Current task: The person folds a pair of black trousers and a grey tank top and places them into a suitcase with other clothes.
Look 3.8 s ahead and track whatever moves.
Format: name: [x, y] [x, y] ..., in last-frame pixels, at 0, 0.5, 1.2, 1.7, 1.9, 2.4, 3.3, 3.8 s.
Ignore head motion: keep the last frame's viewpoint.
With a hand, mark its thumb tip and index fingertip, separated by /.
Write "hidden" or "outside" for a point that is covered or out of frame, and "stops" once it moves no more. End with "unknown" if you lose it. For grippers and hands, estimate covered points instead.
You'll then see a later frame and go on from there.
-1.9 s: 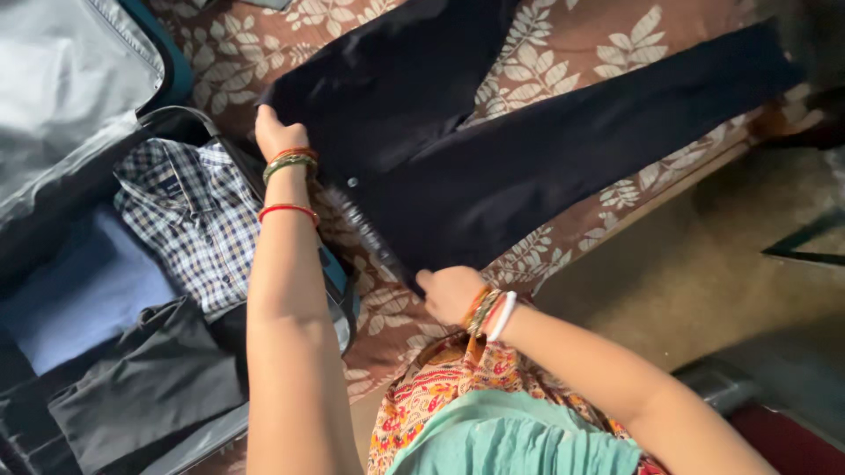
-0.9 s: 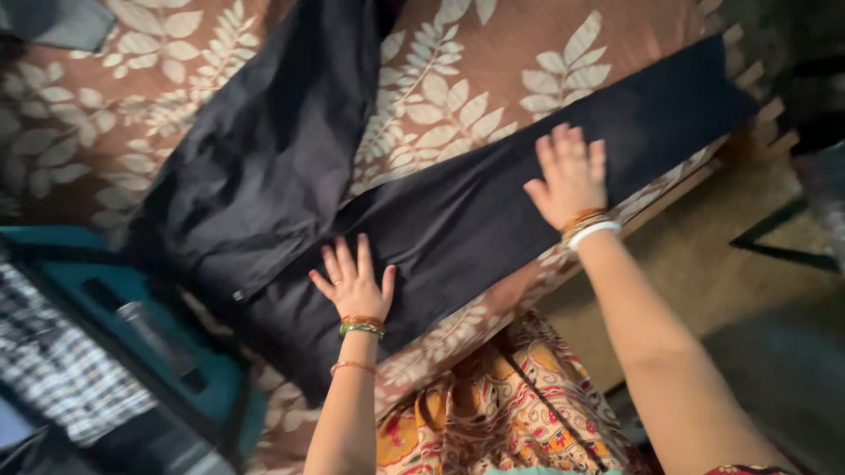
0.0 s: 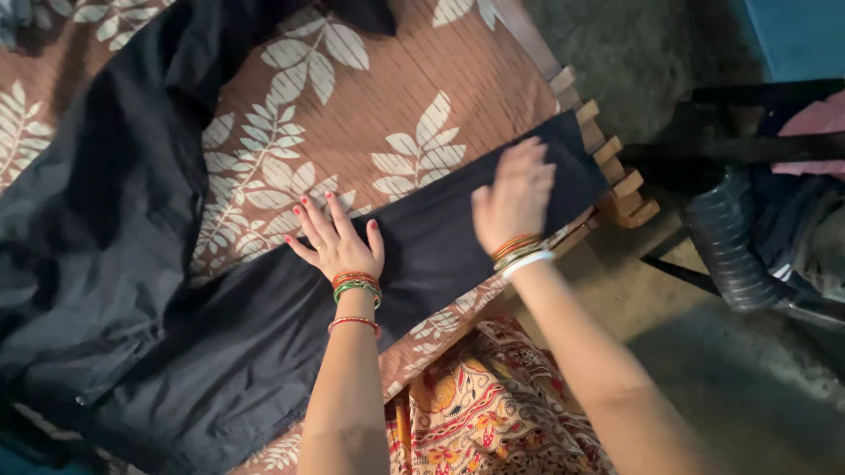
black trousers: [198, 301] [182, 297] [217, 298] [220, 267] [228, 251] [226, 249] [235, 229] [222, 229]
left hand: [373, 221]/[328, 192] [378, 243]/[343, 209] [316, 298]/[267, 278] [283, 287]/[258, 269] [264, 247]/[276, 238] [230, 204]/[242, 185] [238, 205]/[262, 177] [276, 214]/[267, 203]
right hand: [476, 197]/[507, 150] [390, 246]/[379, 202] [372, 246]/[368, 214] [377, 244]/[374, 212] [393, 212]/[395, 191] outside outside outside

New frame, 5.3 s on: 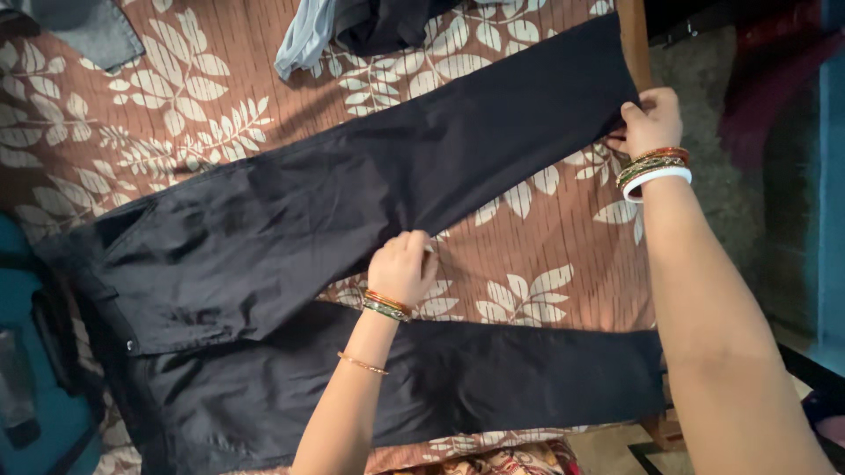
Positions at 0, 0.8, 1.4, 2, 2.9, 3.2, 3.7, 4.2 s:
black trousers: [330, 264] [300, 268] [311, 254] [308, 257] [299, 270] [290, 283] [293, 316] [368, 372]
left hand: [426, 253]/[421, 243] [376, 169]/[327, 136] [378, 167]/[340, 134] [389, 142]/[341, 114] [115, 222]/[79, 201] [106, 259]/[100, 254] [145, 382]/[145, 378] [209, 463]/[205, 459]
right hand: [626, 105]/[639, 97] [458, 167]/[466, 108] [392, 180]/[394, 129] [378, 152]/[382, 115] [335, 158]/[345, 110] [346, 160]/[349, 119] [408, 202]/[396, 183] [437, 426]/[443, 406]

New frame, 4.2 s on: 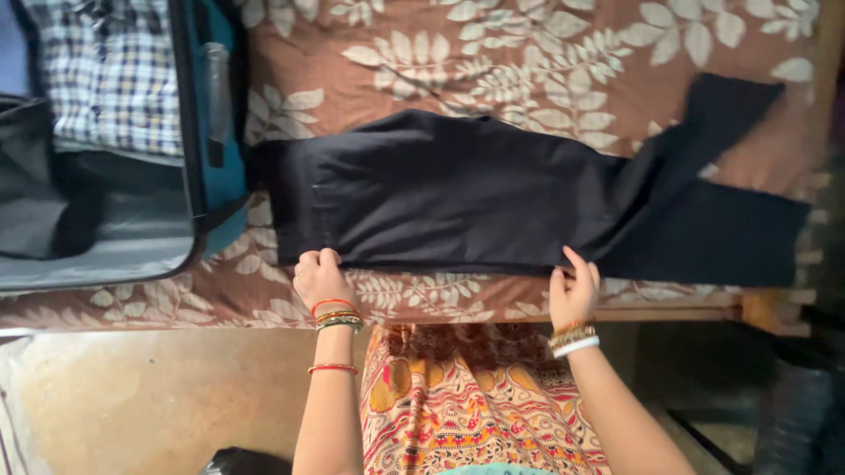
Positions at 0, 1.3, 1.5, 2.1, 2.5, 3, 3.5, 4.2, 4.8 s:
black trousers: [508, 198] [529, 191] [529, 193] [532, 190] [489, 192] [456, 187] [451, 189] [493, 190] [481, 176]
left hand: [342, 264]/[342, 257] [571, 248]/[587, 235] [576, 254]/[595, 237] [550, 252]/[559, 233] [421, 250]/[426, 244] [270, 240]/[240, 253] [277, 254]/[266, 264] [365, 171]/[316, 139] [380, 179]/[341, 144]
right hand: [561, 270]/[571, 250] [698, 242]/[734, 236] [714, 236]/[764, 231] [557, 246]/[559, 236] [537, 256]/[537, 249] [394, 264]/[394, 254] [374, 267]/[374, 263] [471, 138]/[484, 140] [460, 83]/[457, 89]

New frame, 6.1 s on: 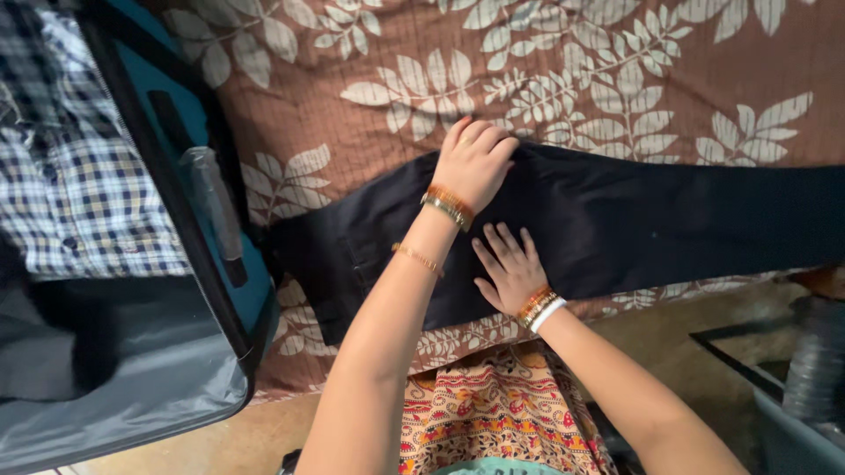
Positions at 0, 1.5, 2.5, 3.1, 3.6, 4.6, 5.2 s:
black trousers: [541, 224] [586, 230] [591, 253] [586, 246] [612, 250] [562, 244] [546, 240]
left hand: [504, 160]/[507, 137] [599, 187]/[595, 182] [668, 265]/[673, 215] [677, 276]/[686, 227] [683, 294]/[706, 240] [627, 239]/[615, 205] [643, 248]/[639, 199]
right hand: [477, 277]/[477, 236] [479, 284]/[475, 250] [730, 235]/[778, 202] [828, 309]/[819, 304] [844, 280]/[843, 260] [697, 282]/[696, 243] [693, 215]/[749, 179]

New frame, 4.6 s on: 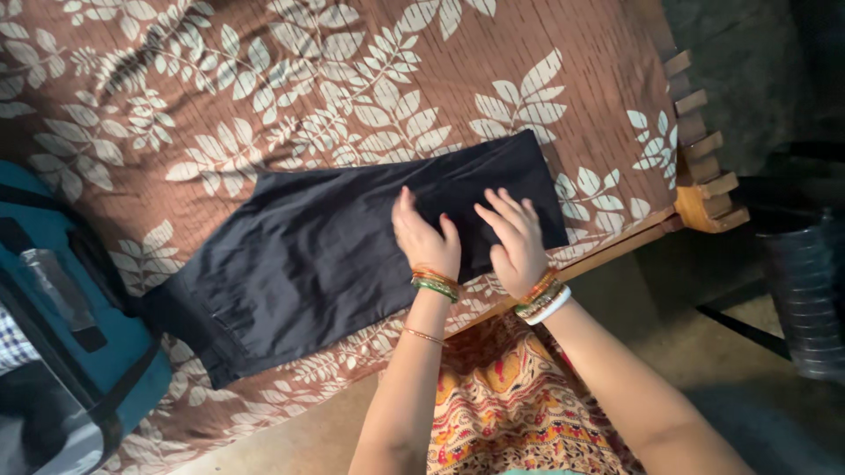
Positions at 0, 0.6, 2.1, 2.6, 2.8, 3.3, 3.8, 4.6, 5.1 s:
black trousers: [363, 244] [362, 244] [307, 265] [297, 270] [334, 240] [395, 206] [376, 214] [396, 204] [384, 198]
left hand: [448, 219]/[417, 193] [476, 222]/[445, 180] [267, 279]/[282, 273] [234, 296]/[245, 291] [267, 273]/[275, 272] [327, 247]/[345, 234] [318, 257]/[290, 242] [378, 236]/[338, 210] [360, 242]/[328, 215]
right hand: [496, 242]/[479, 206] [503, 178]/[531, 128] [378, 235]/[378, 208] [377, 226]/[399, 227] [421, 199]/[443, 202] [530, 150]/[530, 143] [393, 236]/[384, 227] [433, 174]/[452, 130] [406, 149]/[417, 96]

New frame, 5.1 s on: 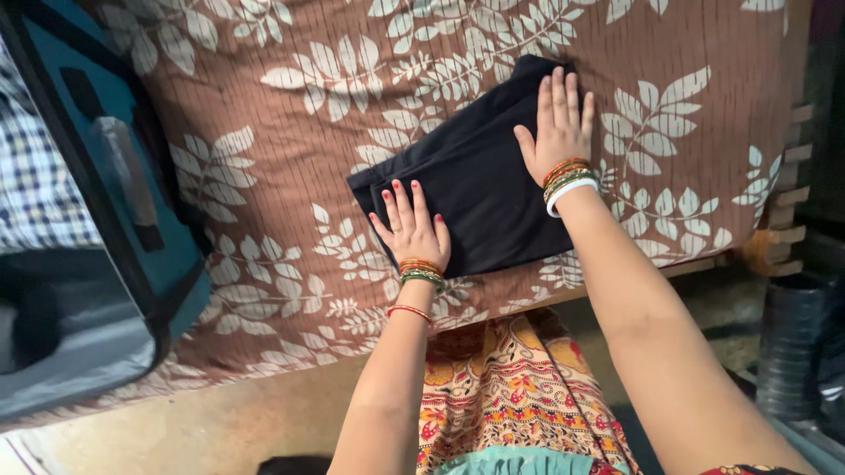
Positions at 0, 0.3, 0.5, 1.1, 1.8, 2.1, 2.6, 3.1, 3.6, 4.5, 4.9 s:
black trousers: [478, 178] [489, 179] [506, 169] [503, 245] [420, 407] [227, 404] outside outside outside outside outside
left hand: [437, 219]/[414, 183] [436, 219]/[410, 185] [451, 231]/[425, 187] [404, 261]/[393, 239] [259, 435]/[265, 416] outside/[32, 461] outside outside outside [80, 323]/[71, 298] [252, 168]/[254, 149]
right hand: [514, 133]/[546, 80] [518, 194]/[551, 151] [565, 198]/[603, 162] [604, 244]/[601, 207] [559, 469]/[555, 414] [310, 468]/[291, 415] outside outside outside [141, 290]/[123, 262] [364, 137]/[375, 90]

